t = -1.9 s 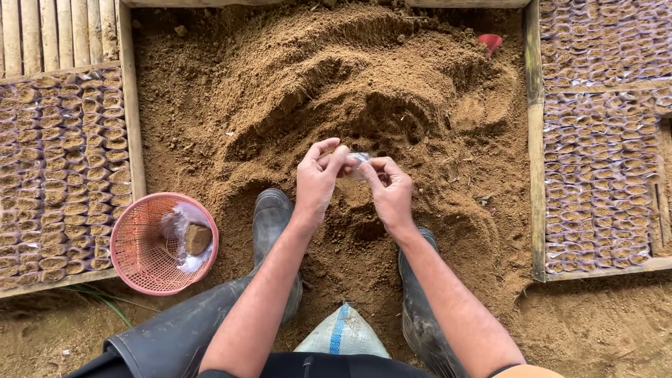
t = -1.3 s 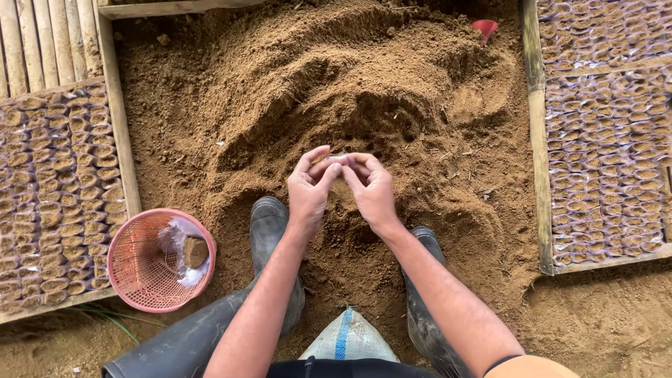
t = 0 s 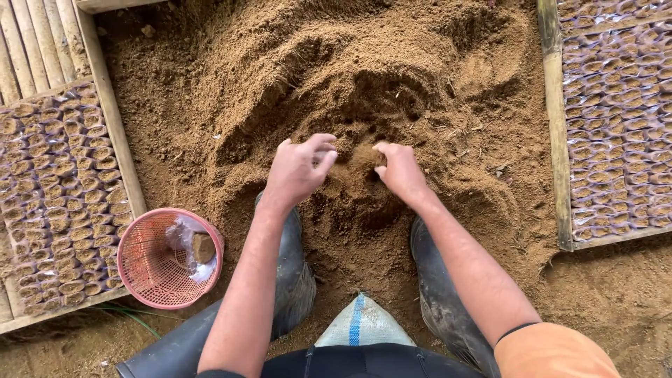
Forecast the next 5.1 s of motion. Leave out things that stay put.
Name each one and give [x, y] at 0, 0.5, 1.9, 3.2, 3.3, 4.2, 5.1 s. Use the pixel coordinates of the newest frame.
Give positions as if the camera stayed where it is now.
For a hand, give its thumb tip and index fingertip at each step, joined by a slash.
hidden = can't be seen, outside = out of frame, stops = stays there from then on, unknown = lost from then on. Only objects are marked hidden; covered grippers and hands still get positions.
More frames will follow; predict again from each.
small clear plastic seedling bag: [319, 159] [342, 174] stops
left hand: [337, 157]/[339, 142] [345, 185]/[345, 182] [354, 190]/[357, 185] [353, 189]/[354, 187] stops
right hand: [380, 170]/[373, 153] [357, 180]/[357, 143] [373, 183]/[362, 145] [361, 167]/[358, 158] [355, 168]/[347, 158] [360, 163]/[347, 152] [366, 155]/[354, 147]

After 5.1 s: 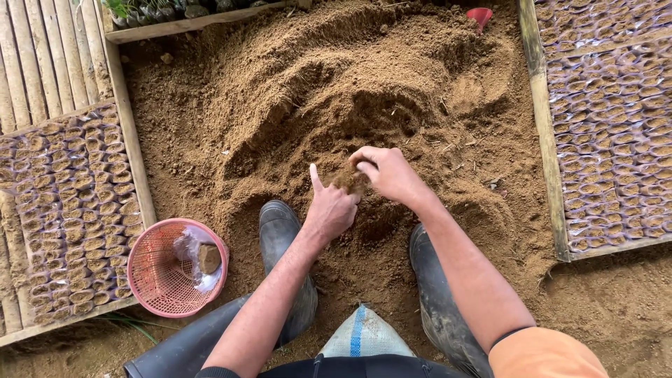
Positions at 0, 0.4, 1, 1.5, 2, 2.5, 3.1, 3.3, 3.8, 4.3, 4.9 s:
right hand: [362, 170]/[352, 163] [374, 165]/[373, 165] [375, 157]/[369, 154] [381, 153]/[379, 165] [370, 165]/[375, 177] [371, 191]/[362, 178] [364, 199]/[340, 180] [374, 185]/[353, 161] [372, 189]/[369, 175] [369, 188]/[347, 160] [353, 177]/[346, 172]

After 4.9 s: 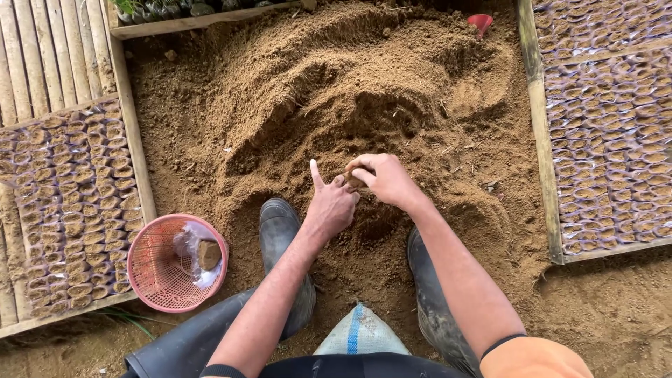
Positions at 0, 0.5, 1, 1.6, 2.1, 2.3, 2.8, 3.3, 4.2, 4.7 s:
right hand: [356, 176]/[349, 171] [373, 168]/[375, 172] [378, 149]/[383, 171] [365, 179]/[361, 177] [357, 187]/[350, 189] [368, 178]/[351, 178] [362, 178]/[355, 174] [380, 172]/[375, 166] [381, 163]/[380, 164] [383, 154]/[383, 170]

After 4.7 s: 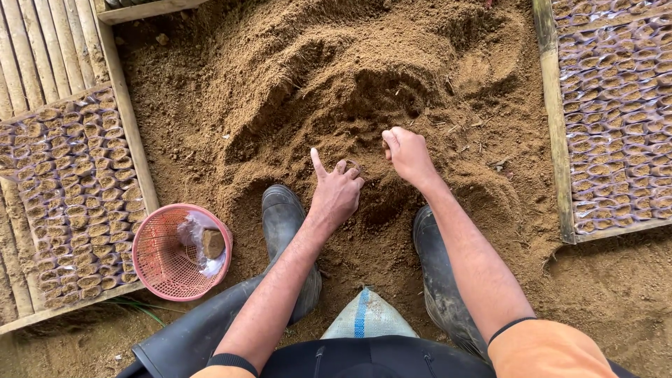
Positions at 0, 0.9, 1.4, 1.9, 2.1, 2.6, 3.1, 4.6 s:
right hand: [385, 133]/[386, 150] [369, 161]/[362, 156] [362, 167]/[348, 169] [371, 160]/[358, 152] [366, 170]/[360, 159] [372, 152]/[362, 147] [376, 152]/[370, 150] [372, 158]/[367, 152]

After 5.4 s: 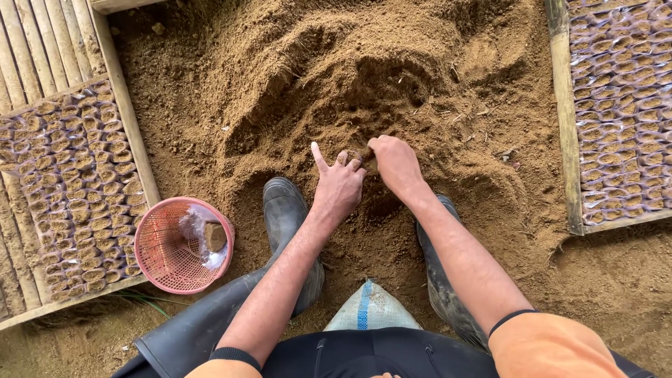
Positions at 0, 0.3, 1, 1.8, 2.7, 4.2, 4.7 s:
small clear plastic seedling bag: [351, 161] [351, 161] [351, 161] [335, 155] [375, 142] [320, 144] [325, 144]
left hand: [357, 177]/[358, 177] [358, 177]/[359, 176] [356, 175]/[360, 177] [329, 149]/[338, 141] [352, 123]/[380, 132] [306, 124]/[324, 132] [314, 127]/[328, 129]
right hand: [377, 154]/[369, 150] [381, 140]/[377, 131] [373, 149]/[365, 146] [371, 150]/[364, 149] [394, 146]/[370, 138] [367, 144]/[359, 136] [389, 118]/[377, 117]

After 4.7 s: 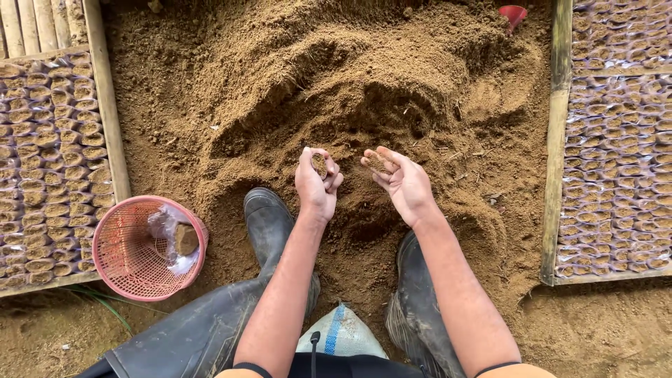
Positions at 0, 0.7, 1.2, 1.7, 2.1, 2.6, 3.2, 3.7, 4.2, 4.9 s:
small clear plastic seedling bag: [320, 167] [344, 169] [342, 167] [328, 171] [316, 167] [318, 168] [342, 170] [340, 164] [343, 172] [345, 166]
left hand: [311, 147]/[326, 152] [322, 152]/[349, 155] [324, 153]/[348, 162] [316, 146]/[338, 156] [305, 145]/[323, 154] [307, 148]/[326, 157] [324, 153]/[348, 162] stops
right hand: [391, 153]/[377, 148] [370, 180]/[363, 145] [351, 190]/[337, 164] [371, 175]/[371, 141] [354, 188]/[346, 179] [384, 164]/[376, 148] [361, 182]/[356, 145] [350, 191]/[337, 162] [363, 195]/[344, 165] [355, 191]/[339, 168]

